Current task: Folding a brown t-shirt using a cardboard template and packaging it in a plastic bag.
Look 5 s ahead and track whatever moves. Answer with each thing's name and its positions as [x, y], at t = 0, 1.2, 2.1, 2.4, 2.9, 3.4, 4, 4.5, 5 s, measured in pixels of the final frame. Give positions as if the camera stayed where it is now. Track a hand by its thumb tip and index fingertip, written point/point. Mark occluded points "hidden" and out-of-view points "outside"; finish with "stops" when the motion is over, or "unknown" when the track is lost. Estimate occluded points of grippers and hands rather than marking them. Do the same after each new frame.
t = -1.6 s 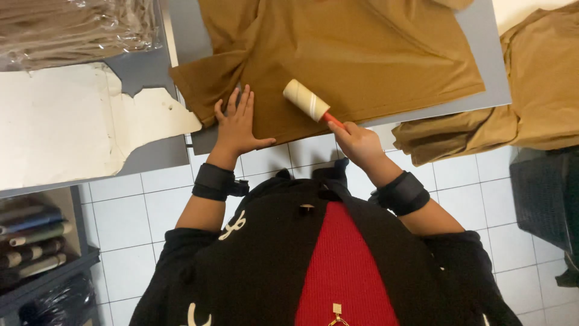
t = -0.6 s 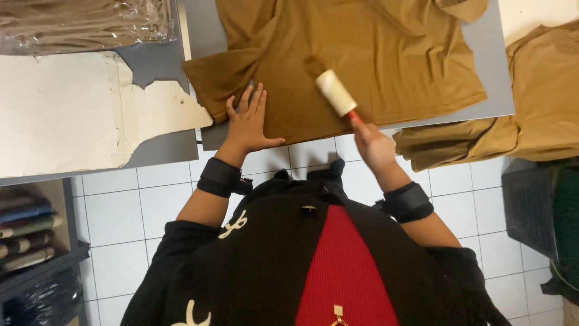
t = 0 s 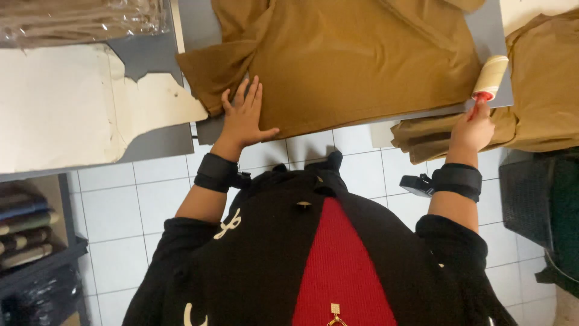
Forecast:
brown long-sleeve t-shirt: [344, 50] [344, 50] [362, 35] [358, 39] [338, 49] stops
lint roller with red handle: [488, 84] [358, 82] [511, 65] [445, 69] [477, 71] [353, 92] [335, 106] [358, 68] [292, 84]
left hand: [276, 131]/[258, 85] [259, 115]/[259, 87] [265, 121]/[269, 113] [263, 108]/[259, 85] [259, 113]/[243, 80] [251, 116]/[236, 83] [246, 116]/[225, 88] [246, 117]/[225, 84] [244, 118]/[223, 83]
right hand: [471, 107]/[476, 101] [376, 110]/[376, 106] [486, 97]/[507, 90] [438, 111]/[455, 95] [453, 104]/[472, 89] [374, 120]/[370, 110] [355, 135]/[352, 123] [347, 104]/[351, 89] [315, 122]/[307, 103]

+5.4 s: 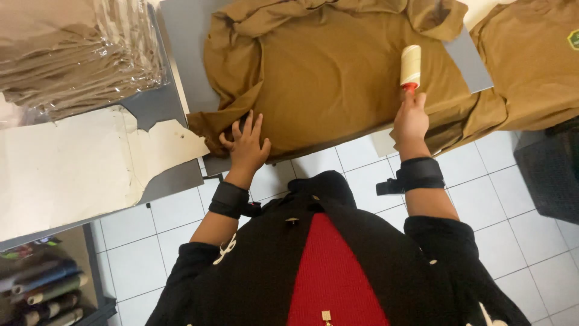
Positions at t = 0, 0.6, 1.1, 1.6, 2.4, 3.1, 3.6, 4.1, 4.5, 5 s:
brown long-sleeve t-shirt: [330, 68] [330, 68] [325, 61] [332, 71] [334, 65] [334, 65] [334, 65] [332, 66] [342, 59] [336, 71]
lint roller with red handle: [411, 72] [385, 70] [454, 40] [448, 39] [297, 103] [346, 72] [369, 71] [460, 37] outside outside
left hand: [266, 141]/[259, 116] [265, 138]/[256, 119] [270, 134]/[255, 118] [278, 150]/[270, 144] [268, 148]/[239, 118] [264, 145]/[241, 116] [258, 146]/[237, 118] [239, 134]/[225, 116] [231, 92]/[217, 67] [218, 36]/[220, 28]
right hand: [401, 103]/[406, 89] [387, 103]/[389, 89] [447, 77]/[465, 63] [445, 71]/[456, 60] [326, 116]/[322, 108] [362, 102]/[361, 89] [388, 97]/[387, 88] [459, 69]/[466, 68] [445, 30]/[457, 9] outside

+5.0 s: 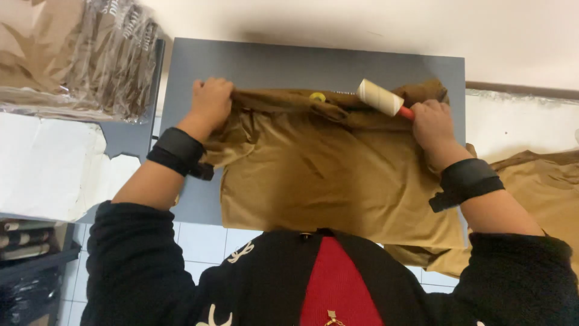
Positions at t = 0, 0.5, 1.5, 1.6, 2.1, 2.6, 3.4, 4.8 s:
brown long-sleeve t-shirt: [330, 158] [312, 155] [318, 159] [321, 155] [322, 155] [316, 158] stops
lint roller with red handle: [387, 101] [450, 156] [356, 196] [381, 196] [315, 189] [296, 205] [343, 205] [375, 158]
left hand: [226, 99]/[230, 93] [203, 184]/[213, 176] [248, 218]/[261, 206] [247, 212]/[257, 198] [237, 191]/[236, 177] [235, 200]/[227, 164] [232, 201]/[225, 165] [234, 195]/[229, 160]
right hand: [418, 115]/[417, 113] [442, 169]/[449, 161] [364, 216]/[365, 208] [380, 215]/[384, 207] [331, 212]/[331, 201] [318, 228]/[317, 219] [349, 222]/[355, 212] [377, 181]/[384, 173]

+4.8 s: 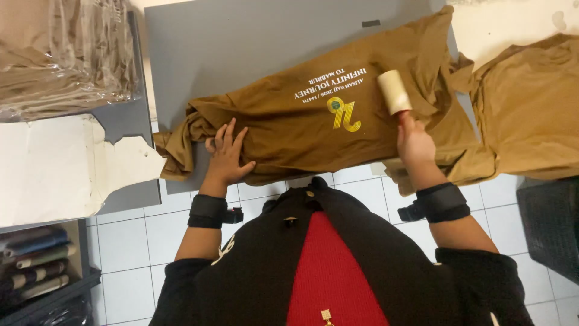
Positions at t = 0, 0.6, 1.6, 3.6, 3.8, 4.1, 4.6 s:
brown long-sleeve t-shirt: [335, 113] [335, 113] [335, 113] hidden [313, 80] [304, 82] [298, 71]
lint roller with red handle: [396, 99] [388, 68] [507, 55] [492, 40] stops
right hand: [398, 128]/[403, 117] [401, 95]/[405, 86] [528, 41]/[554, 16] unknown

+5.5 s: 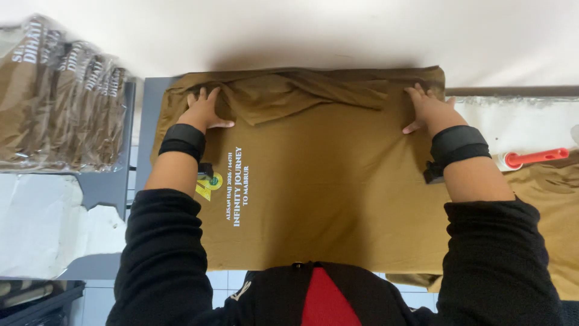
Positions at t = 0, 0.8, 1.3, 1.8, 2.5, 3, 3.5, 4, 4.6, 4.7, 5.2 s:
brown long-sleeve t-shirt: [312, 168] [327, 196] stops
lint roller with red handle: [516, 160] [475, 204] [450, 231] [349, 213] [331, 206] [306, 229] [452, 253] [457, 234] [413, 215] [463, 218] [353, 198]
left hand: [231, 128]/[218, 87] [156, 176]/[148, 147] [195, 263]/[180, 233] [209, 257]/[184, 226] [207, 261]/[177, 228] [212, 259]/[184, 225] [217, 262]/[191, 227] [216, 264]/[192, 231] [210, 264]/[188, 231] [209, 264]/[187, 231] [202, 268]/[177, 236]

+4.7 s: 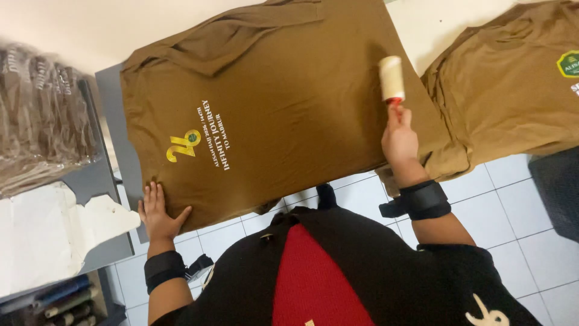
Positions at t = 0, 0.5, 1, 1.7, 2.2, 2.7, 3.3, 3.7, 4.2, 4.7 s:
lint roller with red handle: [393, 85] [292, 112] [222, 152] [156, 188] [282, 126] [184, 199] [184, 220] [301, 144] [296, 153] [455, 85]
left hand: [191, 209]/[158, 183] [185, 213]/[149, 189] [190, 214]/[150, 191] [193, 210]/[129, 203] [192, 209]/[135, 195] [121, 229]/[115, 203] [116, 229]/[114, 203] [153, 214]/[129, 196] [194, 201]/[163, 184] [199, 197]/[171, 177]
right hand: [385, 125]/[385, 106] [325, 137]/[307, 127] [256, 171]/[241, 160] [198, 201]/[176, 199] [290, 159]/[281, 143] [221, 214]/[205, 212] [227, 224]/[203, 226] [308, 176]/[302, 162] [320, 183]/[309, 174] [469, 102]/[466, 97]

